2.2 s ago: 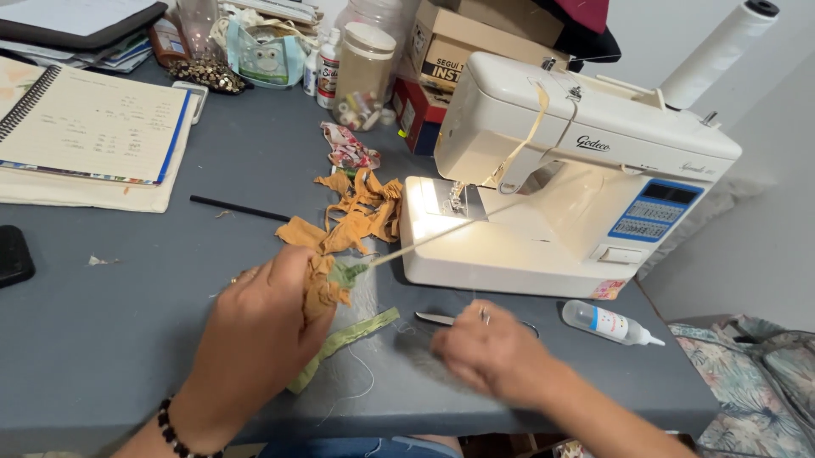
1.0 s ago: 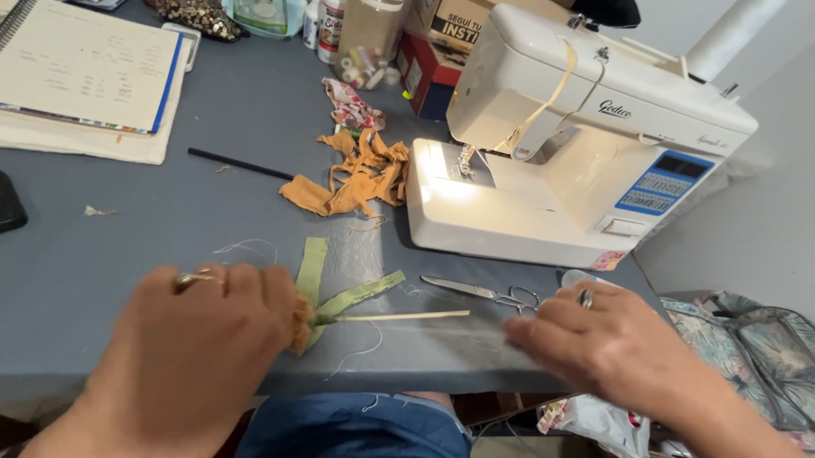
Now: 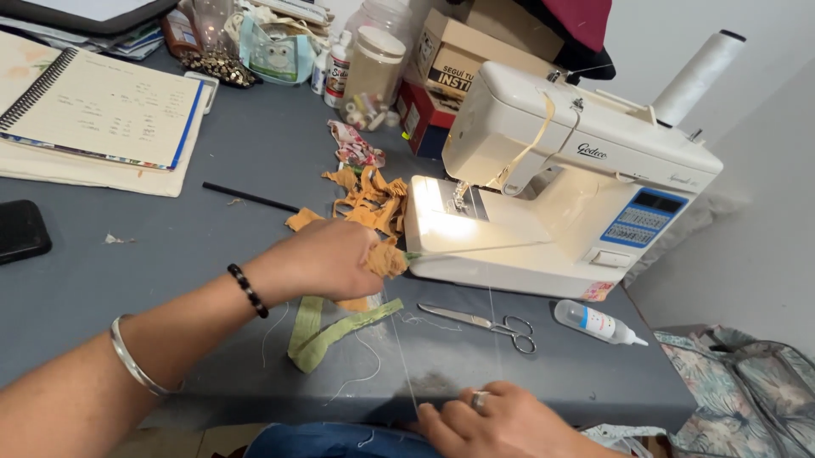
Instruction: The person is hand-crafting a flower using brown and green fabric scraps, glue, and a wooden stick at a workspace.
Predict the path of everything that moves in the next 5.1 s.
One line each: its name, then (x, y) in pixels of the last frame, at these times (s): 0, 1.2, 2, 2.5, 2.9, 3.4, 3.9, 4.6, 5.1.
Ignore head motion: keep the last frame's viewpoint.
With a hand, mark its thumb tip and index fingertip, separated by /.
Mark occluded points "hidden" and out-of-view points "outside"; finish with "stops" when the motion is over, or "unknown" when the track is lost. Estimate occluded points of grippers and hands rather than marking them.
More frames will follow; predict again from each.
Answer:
brown fabric flower on a wooden stick: (393, 260) (433, 259) (365, 258) (342, 280) (388, 236) (441, 322) (424, 232) (330, 255) (375, 241)
white sewing thread: (404, 356) (473, 283) (434, 312) (410, 337) (394, 342) (455, 273) (428, 283) (407, 298) (383, 310)
left hand: (366, 280)/(351, 269) (417, 285)/(408, 238) (310, 244)/(320, 264) (263, 267)/(282, 299) (358, 254)/(335, 240) (406, 275)/(397, 310) (408, 252)/(393, 234) (315, 240)/(280, 270) (335, 255)/(335, 262)
right hand: (435, 425)/(424, 410) (444, 322)/(465, 333) (462, 327)/(470, 311) (440, 360)/(438, 338) (424, 393)/(409, 382) (504, 220)/(504, 220) (427, 310)/(435, 302) (461, 314)/(458, 301) (400, 347)/(391, 343)

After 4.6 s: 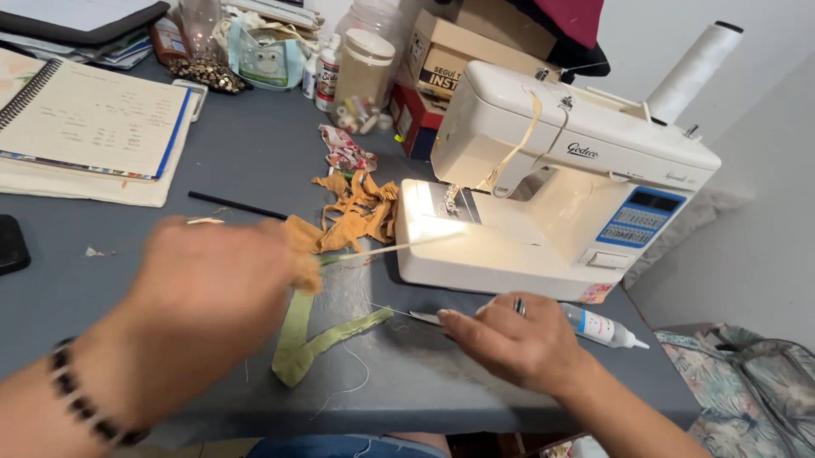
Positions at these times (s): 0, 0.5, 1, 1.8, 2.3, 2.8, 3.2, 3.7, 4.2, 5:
brown fabric flower on a wooden stick: (312, 267) (362, 251) (418, 324) (388, 244) (347, 223) (304, 236) (378, 303) (379, 293) (353, 238) (325, 226)
white sewing thread: (395, 309) (365, 325) (433, 271) (389, 294) (387, 267) (340, 326) (396, 264) (386, 276) (377, 289) (323, 284)
left hand: (295, 252)/(259, 285) (320, 265)/(321, 273) (392, 290)/(373, 312) (378, 275)/(358, 266) (303, 225)/(304, 226) (264, 253)/(265, 250) (333, 292)/(349, 280) (357, 311)/(347, 283) (329, 249)/(320, 238) (287, 241)/(289, 248)
right hand: (451, 325)/(446, 313) (384, 364)/(372, 362) (472, 229)/(479, 240) (409, 325)/(394, 321) (455, 307)/(444, 297) (375, 371)/(366, 365) (437, 220)/(466, 235) (408, 301)/(422, 314) (400, 314)/(405, 307) (341, 345)/(343, 318)

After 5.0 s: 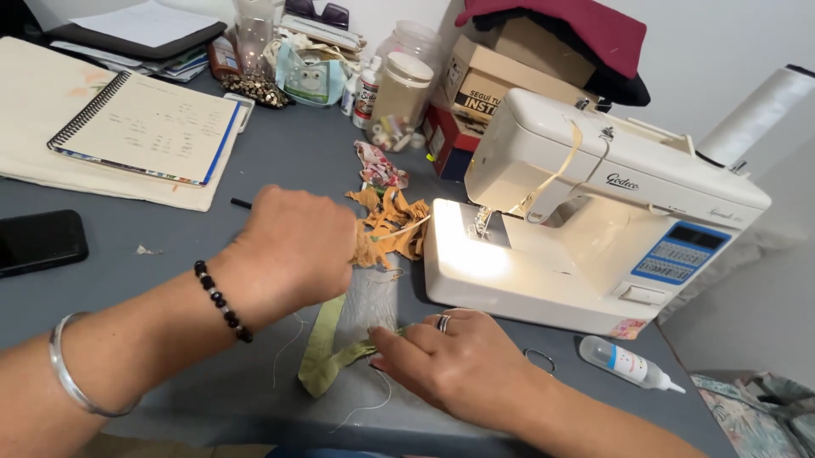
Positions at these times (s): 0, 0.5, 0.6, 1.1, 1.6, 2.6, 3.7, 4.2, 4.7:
brown fabric flower on a wooden stick: (363, 242) (393, 349) (390, 339) (383, 269) (317, 248) (365, 267) (301, 234) (392, 335) (379, 284)
white sewing thread: (360, 299) (401, 292) (404, 306) (393, 301) (348, 321) (361, 317) (364, 264) (393, 287) hidden
left hand: (327, 254)/(327, 261) (338, 300)/(355, 323) (344, 299)/(354, 314) (372, 288)/(351, 264) (304, 273)/(272, 264) (341, 283)/(326, 270) (240, 210)/(245, 224) (350, 313)/(342, 324) (340, 277)/(348, 261)
right hand: (374, 361)/(377, 334) (416, 272)/(405, 274) (422, 294)/(411, 300) (395, 336)/(392, 318) (379, 391)/(379, 376) (366, 360)/(362, 347) (419, 288)/(408, 284) (386, 241)/(379, 238) (406, 293)/(395, 286)

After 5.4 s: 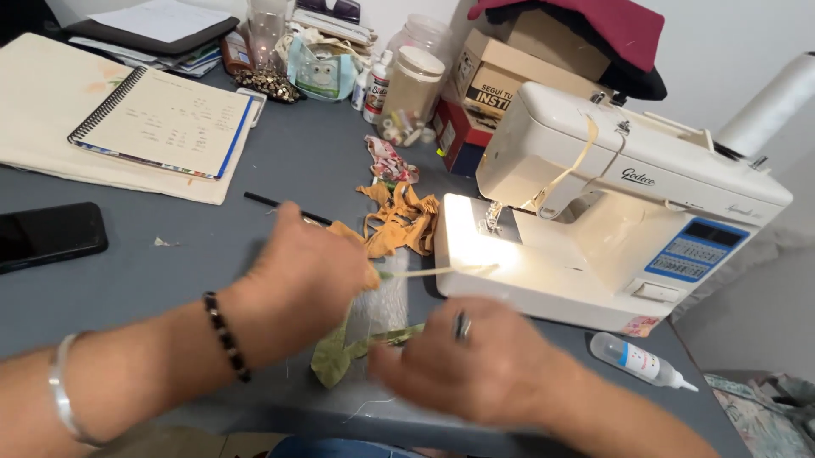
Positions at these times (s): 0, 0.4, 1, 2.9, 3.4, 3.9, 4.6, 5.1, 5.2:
brown fabric flower on a wooden stick: (373, 274) (398, 352) (376, 281) hidden hidden (318, 320) (417, 369) (507, 269) (504, 279)
left hand: (327, 284)/(345, 308) (345, 310)/(356, 332) (346, 266)/(353, 271) unknown
right hand: (398, 350)/(376, 350) (415, 289)/(411, 296) (415, 304)/(379, 293) unknown

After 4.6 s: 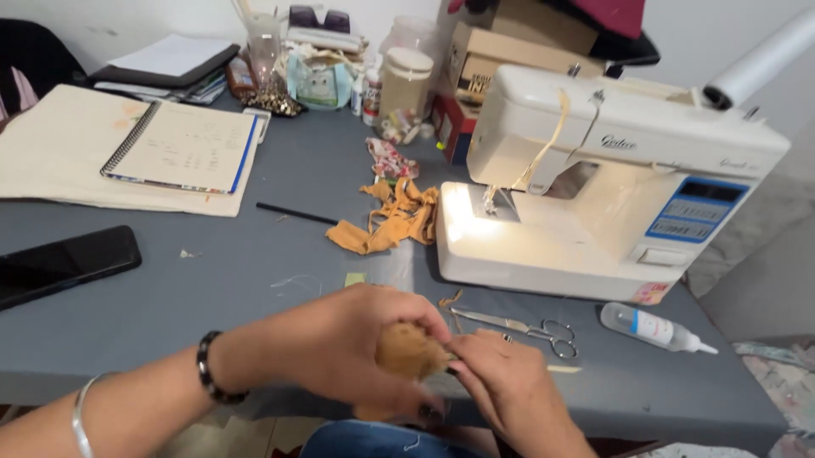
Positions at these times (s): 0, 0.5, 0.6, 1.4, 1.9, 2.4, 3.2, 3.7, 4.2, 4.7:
brown fabric flower on a wooden stick: (414, 352) (490, 250) (486, 260) (427, 431) outside outside outside outside (398, 439) (398, 403)
left hand: (426, 403)/(446, 342) (496, 308)/(484, 274) (504, 312)/(491, 271) (401, 426)/(421, 384) outside/(419, 437) outside/(415, 457) outside/(394, 451) outside/(381, 448) outside/(389, 424) (390, 434)/(393, 402)
right hand: (455, 359)/(449, 350) (491, 302)/(481, 290) (485, 297)/(484, 263) (482, 424)/(449, 378) (442, 434)/(431, 427) (414, 445)/(404, 435) (451, 455)/(447, 435) outside (454, 444)/(438, 430) (433, 452)/(451, 423)

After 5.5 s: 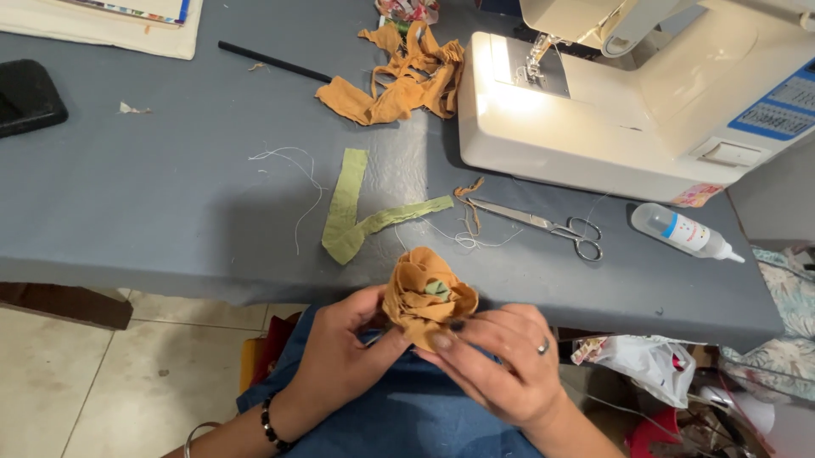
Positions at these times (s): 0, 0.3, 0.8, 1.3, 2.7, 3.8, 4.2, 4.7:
brown fabric flower on a wooden stick: (429, 298) (433, 305) (436, 316) (434, 309) (406, 400) (396, 376) (413, 386) (391, 356)
left hand: (411, 331)/(412, 293) (416, 336)/(416, 292) (411, 343)/(408, 302) (415, 341)/(404, 315) (378, 367)/(409, 345) (376, 372)/(387, 330) (386, 362)/(406, 338) (365, 367)/(362, 316)
right hand: (429, 351)/(450, 336) (442, 351)/(441, 333) (416, 377)/(453, 337) (415, 358)/(428, 348) (452, 348)/(438, 354) (453, 338)/(437, 349) (453, 338)/(433, 329) (487, 310)/(473, 274)

